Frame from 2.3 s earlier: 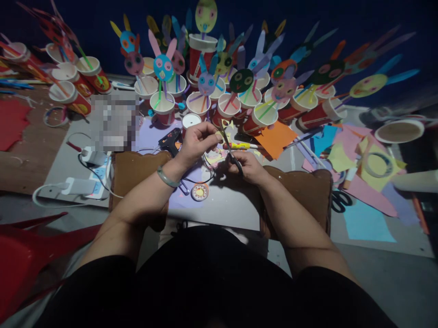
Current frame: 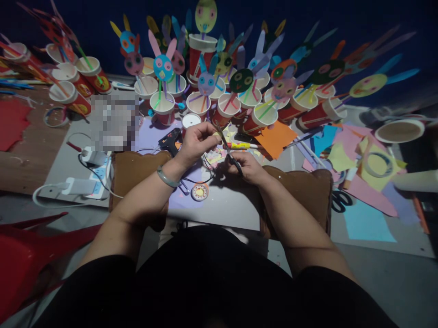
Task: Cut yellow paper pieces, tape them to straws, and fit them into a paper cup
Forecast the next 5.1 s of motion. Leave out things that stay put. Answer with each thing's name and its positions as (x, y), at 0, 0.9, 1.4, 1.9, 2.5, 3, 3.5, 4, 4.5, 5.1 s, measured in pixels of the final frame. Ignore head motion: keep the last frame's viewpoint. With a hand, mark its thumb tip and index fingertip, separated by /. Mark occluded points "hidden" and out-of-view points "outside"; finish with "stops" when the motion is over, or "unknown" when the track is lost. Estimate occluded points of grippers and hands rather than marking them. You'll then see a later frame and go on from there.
black-handled scissors: (230, 153) (259, 135) (256, 142) (259, 142) (262, 141) (274, 135) (270, 137) (263, 144) (251, 149) (230, 149)
small yellow paper piece: (217, 136) (216, 129) (218, 153) (198, 191) (197, 191) hidden hidden hidden hidden hidden
left hand: (226, 134)/(214, 139) (218, 125)/(218, 133) (221, 157)/(217, 153) (196, 191)/(196, 191) (191, 193)/(192, 188) (195, 203)/(193, 194) (197, 202)/(193, 197) (201, 201)/(194, 195) (201, 199)/(195, 191) (199, 199)/(196, 188)
right hand: (224, 170)/(232, 169) (244, 145)/(242, 156) (245, 146)/(240, 153) unknown

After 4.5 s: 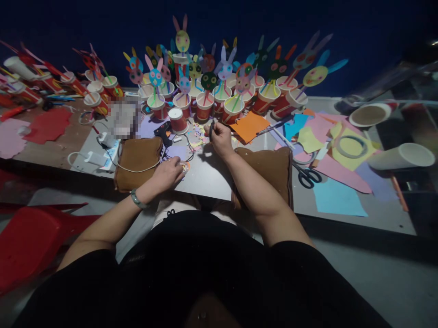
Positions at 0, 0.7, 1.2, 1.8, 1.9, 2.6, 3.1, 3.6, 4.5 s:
black-handled scissors: (212, 126) (202, 130) (204, 130) (214, 164) (213, 166) stops
white wrapped straw: hidden hidden hidden hidden hidden hidden (283, 132) (292, 134) (178, 135)
left hand: (184, 173)/(182, 169) (183, 173)/(181, 165) (174, 175)/(174, 172) (170, 172)/(174, 169) (170, 171)/(174, 169) (171, 171)/(173, 170) (172, 172)/(174, 170) (168, 169)/(172, 168) (184, 127)/(191, 132)
right hand: (204, 125)/(215, 135) (196, 135)/(210, 138) (206, 137)/(213, 138) (218, 172)/(223, 167) (218, 174)/(222, 169) (278, 140)/(280, 136) (289, 136)/(288, 140) (306, 145)/(297, 152) (240, 141)/(247, 136)

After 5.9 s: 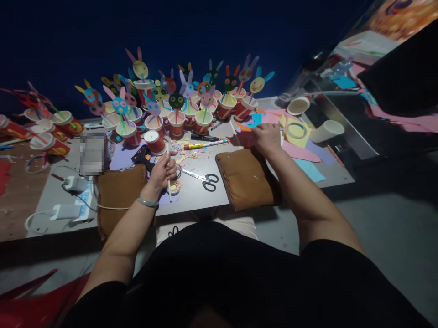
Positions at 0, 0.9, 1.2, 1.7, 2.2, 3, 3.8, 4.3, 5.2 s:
white wrapped straw: (169, 175) (167, 173) (169, 165) (169, 170) stops
yellow straw: hidden hidden hidden hidden (227, 143) (261, 133) (282, 93) (277, 109) (248, 106)
bright blue cut paper sheet: (255, 119) (255, 119) (255, 119) (255, 119) (255, 119) (255, 119) (270, 97) (269, 106) hidden
left hand: (169, 154)/(174, 155) (180, 154)/(179, 162) (179, 146)/(179, 151) (181, 149)/(181, 155) stops

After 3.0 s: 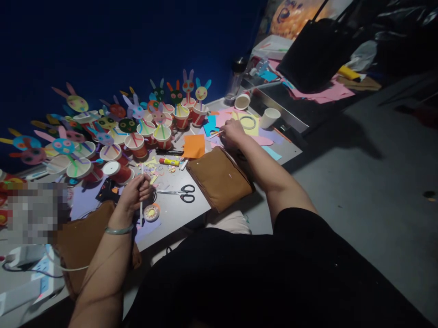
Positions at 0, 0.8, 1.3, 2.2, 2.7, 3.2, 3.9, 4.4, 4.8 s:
yellow straw: (219, 133) (223, 97) (225, 110) (201, 112) (210, 110) (243, 102) (208, 111) (200, 115) (199, 116)
bright blue cut paper sheet: (211, 126) (212, 104) (215, 111) hidden hidden (213, 127) stops
right hand: (221, 131)/(222, 131) (221, 104)/(220, 101) (229, 115)/(227, 109) (198, 119)/(200, 112) (212, 119)/(212, 115) (234, 110)/(240, 101) (206, 117)/(206, 117) (200, 118)/(200, 115) (200, 120)/(199, 113)

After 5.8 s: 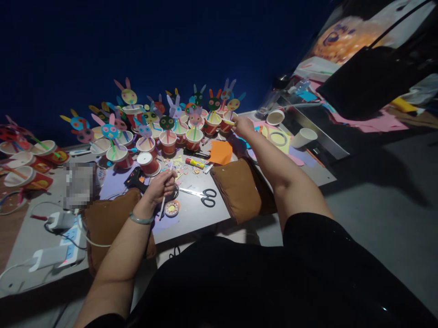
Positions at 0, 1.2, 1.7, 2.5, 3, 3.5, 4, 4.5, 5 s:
white wrapped straw: (166, 191) (166, 192) (166, 192) (167, 191) (167, 179) (167, 176) (178, 187) (177, 180) (177, 177)
yellow straw: (229, 122) (261, 133) (272, 144) (261, 137) (172, 167) (170, 169) (171, 176) (169, 173) (165, 169)
white wrapped straw: hidden hidden hidden (263, 142) (176, 170) (174, 171) (173, 176) (171, 173) (168, 169)
left hand: (176, 170)/(175, 176) (175, 171)/(175, 176) (176, 171)/(175, 176) (176, 171)/(175, 176) (165, 165)/(169, 162) (167, 164)/(170, 161) (168, 166)/(173, 169) (164, 164)/(168, 168) (160, 162)/(163, 164)
right hand: (232, 127)/(230, 124) (258, 135)/(258, 133) (272, 151)/(271, 150) (255, 134)/(252, 137) (166, 166)/(171, 173) (164, 166)/(168, 173) (164, 173)/(170, 183) (164, 174)/(168, 181) (166, 172)/(165, 180)

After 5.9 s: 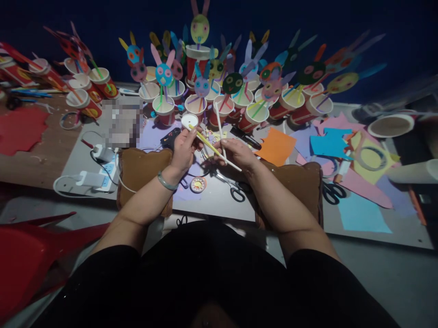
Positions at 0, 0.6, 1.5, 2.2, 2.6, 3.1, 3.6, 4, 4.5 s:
white wrapped straw: (218, 154) (212, 156) (211, 152) (214, 152) (214, 153) (211, 153) (208, 152) stops
white wrapped straw: (220, 132) (209, 138) (204, 135) (196, 128) (198, 130) (201, 131) (202, 134) (202, 134) (205, 129)
left hand: (198, 124)/(200, 130) (214, 139)/(206, 144) (208, 134)/(204, 136) (202, 127)/(200, 131) (202, 126)/(199, 133) (208, 134)/(206, 135) (206, 129)/(200, 135) (201, 125)/(197, 132) (206, 131)/(204, 132)
right hand: (218, 138)/(214, 148) (208, 152)/(207, 160) (212, 149)/(210, 157) (218, 146)/(217, 146) (218, 145)/(220, 149) (213, 149)/(216, 157) (210, 153)/(211, 163) (212, 156)/(211, 161) (212, 153)/(215, 159)

